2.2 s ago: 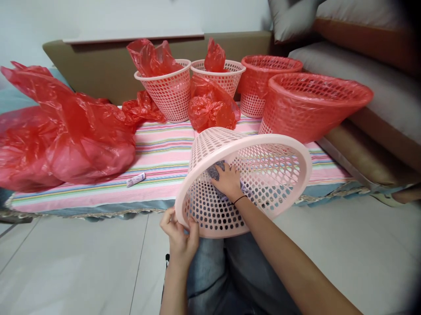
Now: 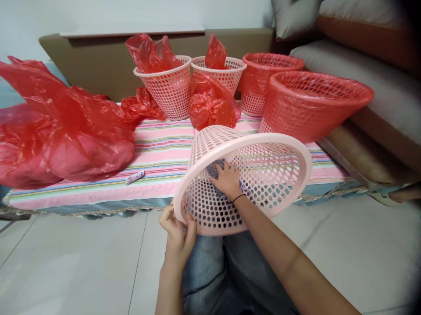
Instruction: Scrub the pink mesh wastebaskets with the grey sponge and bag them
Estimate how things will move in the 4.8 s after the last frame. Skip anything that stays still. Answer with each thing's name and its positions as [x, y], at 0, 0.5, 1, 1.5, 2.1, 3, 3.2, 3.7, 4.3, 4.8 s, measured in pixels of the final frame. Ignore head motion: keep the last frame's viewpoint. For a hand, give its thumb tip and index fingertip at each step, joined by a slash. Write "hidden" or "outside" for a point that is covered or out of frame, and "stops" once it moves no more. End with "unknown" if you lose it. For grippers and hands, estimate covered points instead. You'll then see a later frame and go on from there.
grey sponge: [220, 172] [219, 173] [220, 173] [219, 173] [220, 174] [225, 226] [231, 230] [220, 180] [214, 179] [213, 180]
left hand: [188, 214]/[188, 209] [190, 214]/[183, 212] [191, 215]/[182, 209] [189, 215]/[187, 208] [191, 215]/[184, 217] [187, 215]/[183, 214] [187, 212]/[181, 209] [194, 222]/[174, 199] [206, 213]/[179, 203] unknown
right hand: [210, 176]/[217, 165] [210, 176]/[217, 165] [210, 176]/[217, 165] [211, 176]/[217, 166] [211, 176]/[217, 165] [228, 238]/[217, 211] [232, 238]/[222, 214] [209, 178]/[211, 167] [207, 164]/[206, 159] [206, 166]/[206, 158]

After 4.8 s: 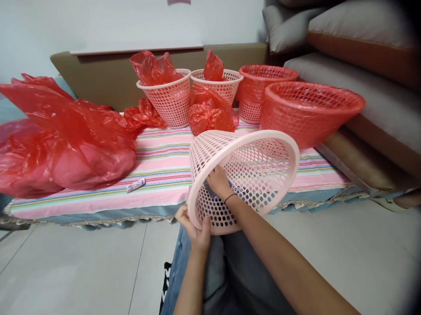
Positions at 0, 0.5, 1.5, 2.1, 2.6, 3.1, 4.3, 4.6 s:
pink mesh wastebasket: [234, 181] [231, 182] [234, 181] [233, 181] [232, 182] [234, 181] [238, 180] [237, 171]
grey sponge: [213, 187] [212, 187] [227, 220] [236, 180] [215, 191] [241, 185] [219, 202] [212, 198]
right hand: [206, 173]/[206, 165] [201, 183]/[199, 172] [234, 244]/[217, 223] [242, 184]/[236, 171] [234, 212]/[213, 197] [245, 198]/[240, 180] [212, 205]/[210, 188] [206, 197]/[202, 179]

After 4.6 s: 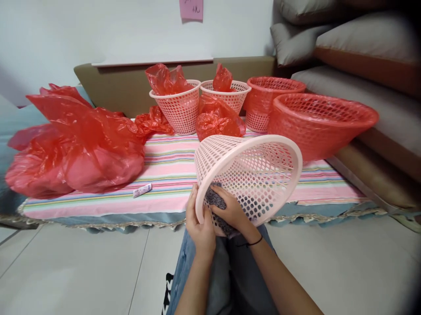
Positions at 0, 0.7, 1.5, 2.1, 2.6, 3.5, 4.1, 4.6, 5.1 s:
pink mesh wastebasket: [246, 181] [248, 157] [244, 165] [249, 194] [247, 191] [242, 191] [241, 191] [266, 188] [240, 196]
grey sponge: [219, 207] [224, 170] [225, 190] [229, 201] [220, 195] [226, 231] [235, 181] [240, 194] [214, 217]
left hand: [205, 204]/[195, 190] [211, 154]/[227, 133] [205, 164]/[218, 141] [205, 182]/[227, 164] [200, 184]/[220, 165] [197, 196]/[190, 174] [198, 215]/[186, 202] [231, 224]/[205, 204] [204, 228]/[189, 210]
right hand: [212, 206]/[209, 187] [219, 167]/[220, 159] [223, 192]/[217, 177] [226, 196]/[219, 179] [209, 192]/[214, 177] [229, 244]/[217, 213] [227, 186]/[226, 171] [227, 185]/[227, 175] [205, 212]/[194, 195]

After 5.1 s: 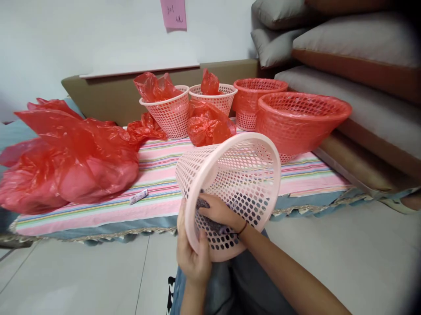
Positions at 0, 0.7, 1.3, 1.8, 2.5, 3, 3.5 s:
pink mesh wastebasket: [230, 193] [241, 192] [225, 178] [226, 178] [227, 177] [229, 179] [232, 178]
grey sponge: [209, 216] [223, 169] [206, 169] [206, 166] [203, 166] [204, 166] [205, 169]
left hand: [198, 227]/[183, 211] [205, 165]/[195, 128] [184, 137]/[192, 129] [187, 137]/[195, 132] [187, 137]/[194, 133] [189, 138]/[197, 127] [191, 137]/[198, 129]
right hand: [201, 213]/[188, 197] [215, 160]/[205, 151] [199, 167]/[197, 159] [200, 167]/[197, 157] [200, 177]/[194, 164] [201, 173]/[197, 160] [200, 173]/[196, 160]

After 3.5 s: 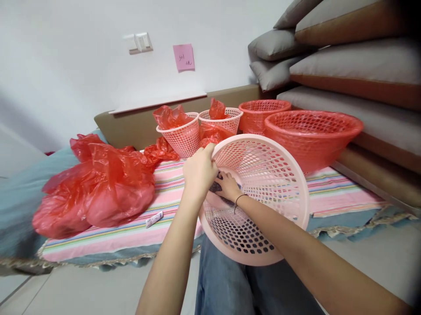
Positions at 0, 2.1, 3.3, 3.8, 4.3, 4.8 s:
pink mesh wastebasket: [252, 199] [242, 195] [243, 193] [244, 194] [245, 193] [244, 199]
left hand: [210, 160]/[215, 152] [197, 167]/[202, 157] [197, 166]/[202, 157] [200, 166]/[205, 156] [201, 165]/[205, 154] [198, 171]/[202, 159]
right hand: [216, 191]/[211, 179] [213, 182]/[215, 176] [215, 192]/[211, 180] [211, 192]/[225, 174] unknown

